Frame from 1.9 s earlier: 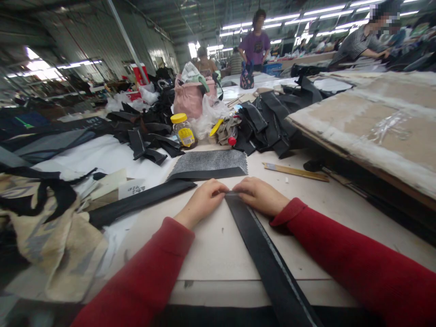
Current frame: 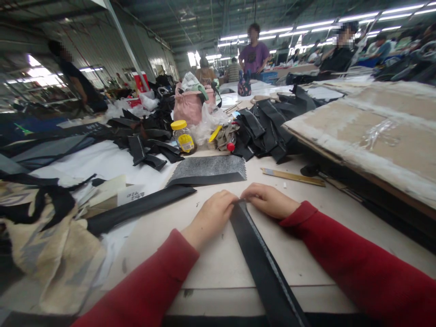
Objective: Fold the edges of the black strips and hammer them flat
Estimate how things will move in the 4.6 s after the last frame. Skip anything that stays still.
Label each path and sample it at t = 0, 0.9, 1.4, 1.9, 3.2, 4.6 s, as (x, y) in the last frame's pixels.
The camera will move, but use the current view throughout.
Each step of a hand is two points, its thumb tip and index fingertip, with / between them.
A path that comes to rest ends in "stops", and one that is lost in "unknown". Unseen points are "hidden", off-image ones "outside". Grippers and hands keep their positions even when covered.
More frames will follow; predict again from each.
black strip with folded edge: (260, 257) (281, 258) (288, 235) (279, 234) (271, 227) (272, 223)
left hand: (232, 206)/(240, 203) (235, 206)/(234, 210) (236, 205)/(240, 205) (239, 211)/(245, 211) (227, 212)/(235, 212) (248, 230)/(250, 212)
right hand: (251, 198)/(241, 202) (248, 213)/(249, 207) (253, 213)/(248, 210) (255, 217)/(251, 215) (291, 245)/(279, 216) (257, 224)/(251, 219)

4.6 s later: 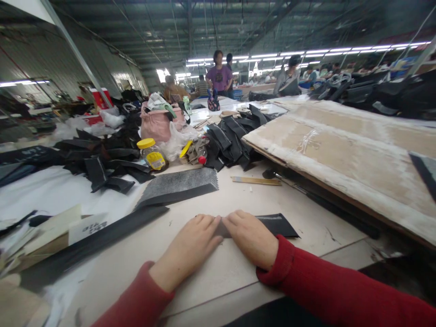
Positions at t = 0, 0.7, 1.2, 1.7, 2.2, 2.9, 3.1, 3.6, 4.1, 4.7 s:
black strip with folded edge: (242, 227) (237, 226) (226, 224) (228, 222) (227, 223) (228, 223) (226, 224) (227, 224) (225, 226) (231, 224)
small mallet with metal handle: (290, 186) (290, 186) (290, 186) (290, 186) (297, 194) (311, 210) (293, 231) (290, 233) (285, 232) (278, 229)
left hand: (221, 238)/(222, 221) (221, 237)/(223, 220) (246, 232)/(247, 218) (249, 231)/(251, 218) (252, 231)/(254, 217) (253, 231)/(251, 222) (252, 231)/(250, 222) (248, 231)/(248, 222) (231, 230)/(235, 220) (234, 232)/(235, 224)
right hand: (229, 231)/(224, 228) (264, 231)/(252, 223) (253, 227)/(246, 223) (299, 211)/(292, 197) unknown

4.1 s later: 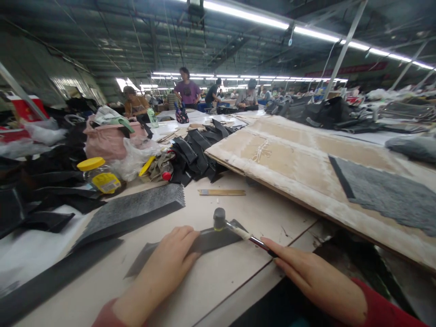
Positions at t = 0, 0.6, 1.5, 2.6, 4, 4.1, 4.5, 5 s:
small mallet with metal handle: (251, 238) (241, 238) (229, 234) (230, 241) (216, 242) (213, 234) (216, 247) (216, 242)
left hand: (197, 250)/(202, 237) (200, 252)/(202, 242) (188, 256)/(199, 246) (174, 260)/(182, 241) (172, 264)/(180, 252) (172, 264)/(180, 252) (167, 266)/(177, 253) (159, 270)/(161, 254)
right hand: (281, 261)/(261, 239) (269, 255)/(252, 233) (258, 253)/(240, 233) (257, 262)/(239, 242) (242, 257)/(225, 240) (242, 253)/(225, 233) (244, 265)/(225, 247) (240, 258)/(225, 240)

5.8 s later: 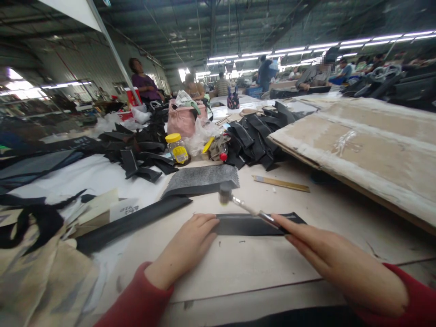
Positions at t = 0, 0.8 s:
black strip with folded edge: (240, 224) (249, 225)
small mallet with metal handle: (262, 215) (248, 221)
left hand: (214, 233)/(221, 223) (214, 234)/(216, 232)
right hand: (291, 237)/(272, 213) (275, 235)/(257, 214)

